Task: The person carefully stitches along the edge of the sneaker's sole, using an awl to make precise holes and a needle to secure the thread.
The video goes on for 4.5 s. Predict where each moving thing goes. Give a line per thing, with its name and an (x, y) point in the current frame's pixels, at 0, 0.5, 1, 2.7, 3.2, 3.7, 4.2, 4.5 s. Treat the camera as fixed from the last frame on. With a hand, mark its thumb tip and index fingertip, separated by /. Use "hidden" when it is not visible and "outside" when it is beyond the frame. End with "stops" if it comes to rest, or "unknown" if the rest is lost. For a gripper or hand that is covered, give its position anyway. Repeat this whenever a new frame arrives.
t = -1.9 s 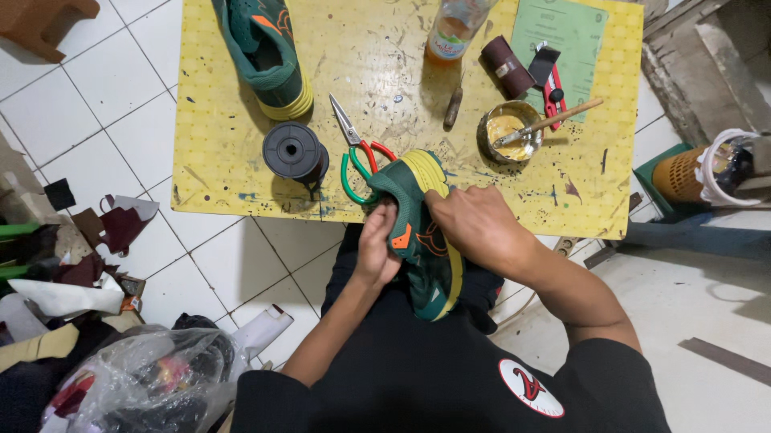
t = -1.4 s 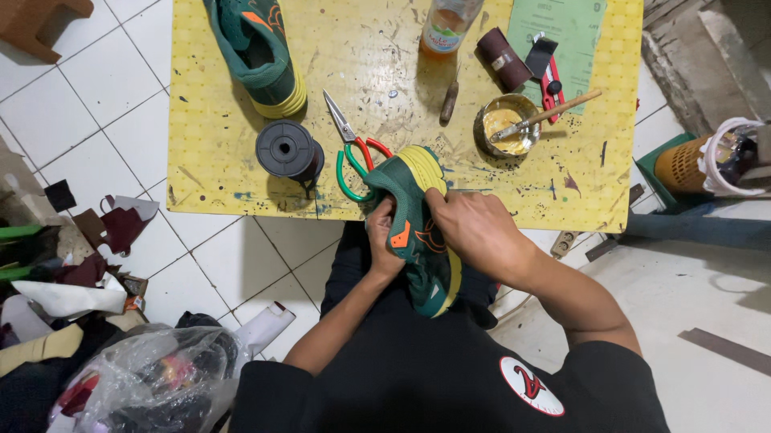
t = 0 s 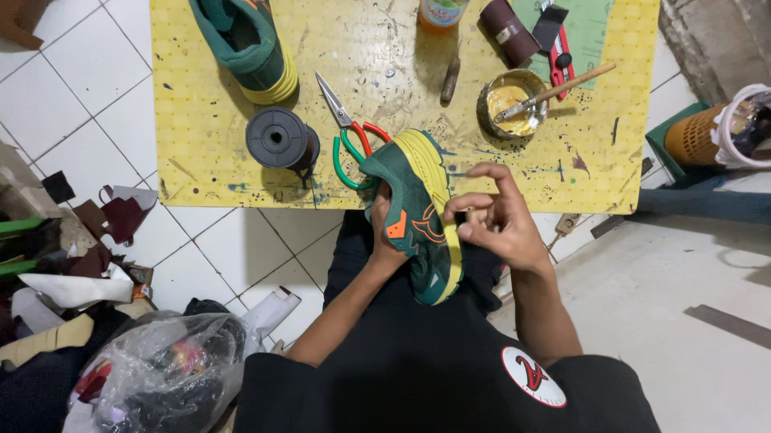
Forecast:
wooden-handled stitching awl: (479, 214) (486, 201) (475, 209) hidden (517, 209) hidden hidden hidden
dark stitching thread: (443, 200) (457, 192) (446, 195) hidden (445, 188) hidden hidden hidden
left hand: (423, 198)/(408, 172) (420, 199)/(410, 173) (423, 205)/(404, 172) (383, 183)/(398, 168) (400, 182)/(402, 165) (419, 209)/(420, 198) (427, 221)/(417, 221) (364, 189)/(373, 202)
right hand: (454, 228)/(460, 178) (470, 193)/(470, 180) (451, 209)/(448, 201) unknown

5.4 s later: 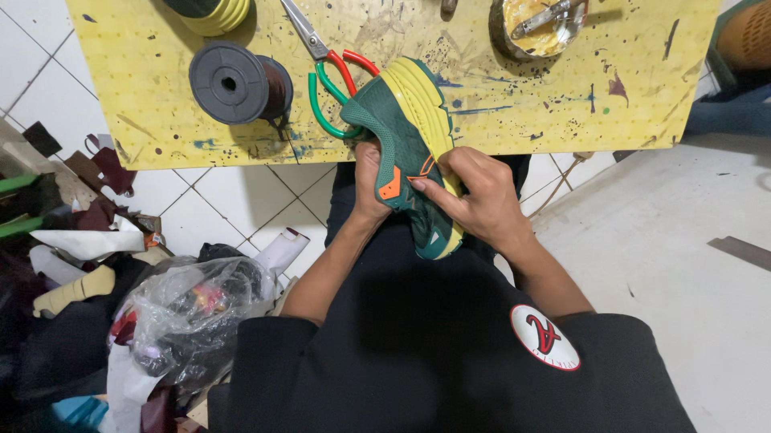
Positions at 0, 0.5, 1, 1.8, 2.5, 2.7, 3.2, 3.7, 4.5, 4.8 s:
green sneaker with yellow sole: (411, 154) (416, 155) (413, 155) (412, 154) (419, 162) (418, 164) (419, 168) (418, 169) (414, 159) (411, 159)
wooden-handled stitching awl: hidden (556, 144) (468, 164) (465, 162) hidden hidden hidden hidden (466, 171) (467, 162)
left hand: (422, 165)/(415, 160) (416, 151)/(415, 151) (427, 164)/(414, 155) (427, 166)/(413, 156) (425, 164)/(410, 154) (418, 168)/(410, 163) (427, 159)/(414, 136) (433, 169)/(410, 133) (411, 159)/(409, 163) (378, 140)/(387, 124)
right hand: (415, 181)/(444, 177) (579, 103)/(574, 59) (461, 172)/(447, 154) (460, 162)/(445, 154) (443, 144)/(453, 147) (442, 146)/(453, 146) (453, 148)/(452, 153) (455, 156)/(455, 156) (463, 180)/(442, 169) (457, 164)/(440, 152)

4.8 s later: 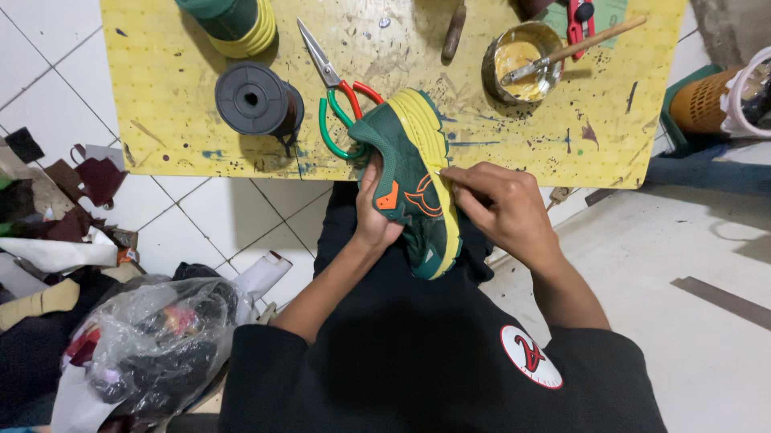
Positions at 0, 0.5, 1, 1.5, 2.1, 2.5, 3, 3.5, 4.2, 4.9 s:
left hand: (381, 162)/(391, 149) (423, 192)/(414, 174) (416, 194)/(404, 181) (414, 179)/(407, 158) (371, 161)/(378, 146) (395, 159)/(396, 158) (433, 188)/(420, 176) (429, 187)/(414, 171) (427, 184)/(417, 169) (429, 180)/(420, 156)
right hand: (456, 185)/(440, 173) (455, 182)/(441, 172) (435, 181)/(439, 173) (453, 173)/(447, 178) (451, 174)/(448, 173) (446, 178)/(450, 172) (443, 177)/(455, 179) (450, 184)/(446, 179) (457, 179)/(453, 190) (456, 173)/(451, 167)

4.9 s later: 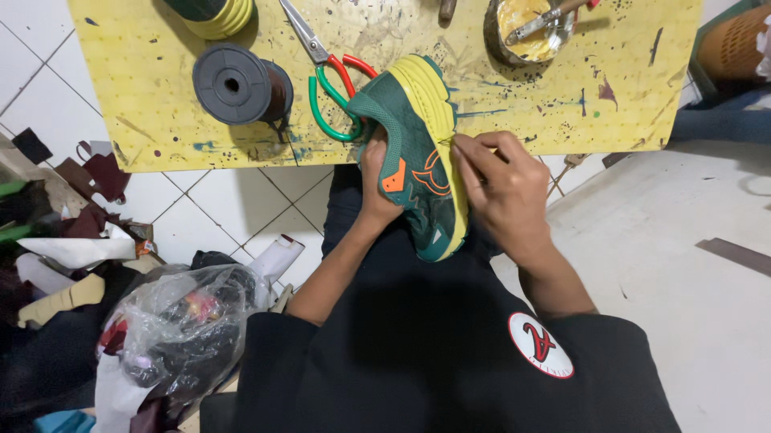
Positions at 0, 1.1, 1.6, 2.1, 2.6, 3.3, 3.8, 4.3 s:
wooden-handled stitching awl: (475, 148) hidden hidden hidden hidden hidden (502, 164) (473, 166)
left hand: (431, 156)/(419, 130) (426, 169)/(426, 156) (389, 136)/(401, 139) (376, 130)/(401, 131) (418, 156)/(416, 154) (416, 171)/(404, 172) (426, 180)/(417, 173) (426, 170)/(421, 169)

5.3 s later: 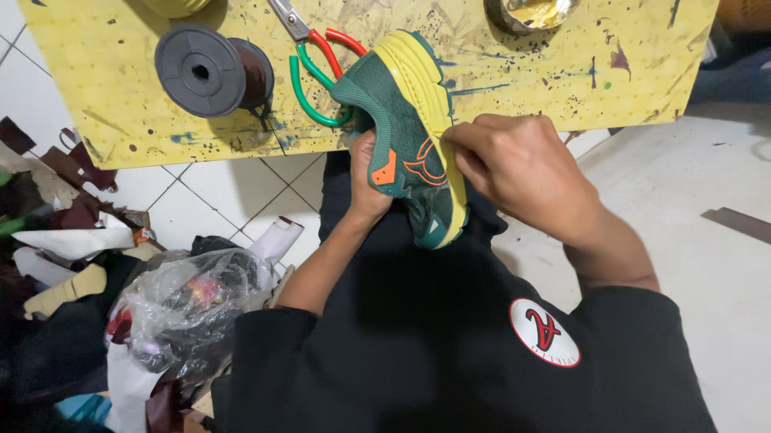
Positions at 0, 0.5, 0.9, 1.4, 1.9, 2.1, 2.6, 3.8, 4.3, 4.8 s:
left hand: (423, 161)/(411, 155) (424, 159)/(407, 158) (404, 154)/(404, 141) (430, 155)/(416, 140) (427, 151)/(412, 140) (416, 150)/(405, 139) (424, 138)/(410, 114) (422, 143)/(413, 116) (414, 154)/(413, 150) (411, 160)/(402, 158)
right hand: (459, 148)/(454, 152) (441, 135)/(457, 146) (455, 137)/(460, 140) (465, 141)/(460, 148) (449, 155)/(441, 148) (451, 149)/(437, 139) (463, 146)/(456, 163) (444, 137)/(448, 136) (704, 48)/(698, 37) unknown

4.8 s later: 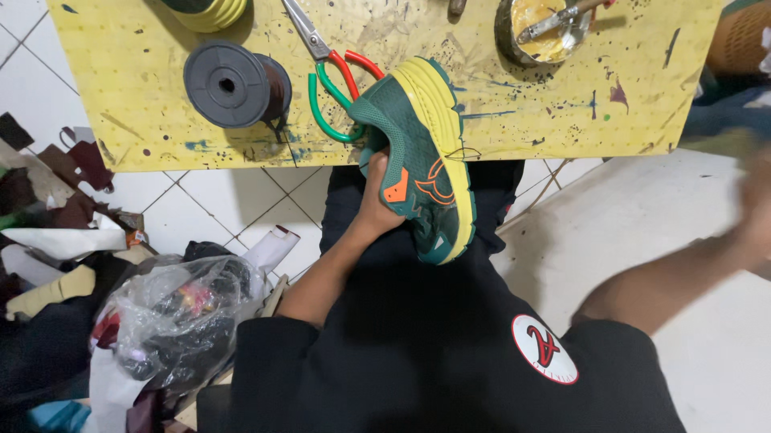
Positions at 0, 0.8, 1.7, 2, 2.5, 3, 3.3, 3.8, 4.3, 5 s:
wooden-handled stitching awl: hidden hidden hidden hidden hidden (521, 182) (481, 180) (469, 175) (467, 176) hidden
left hand: (418, 179)/(408, 177) (389, 148)/(401, 135) (419, 170)/(406, 183) (417, 175)/(405, 184) (396, 170)/(404, 173) (424, 183)/(410, 187) (422, 183)/(410, 190) stops

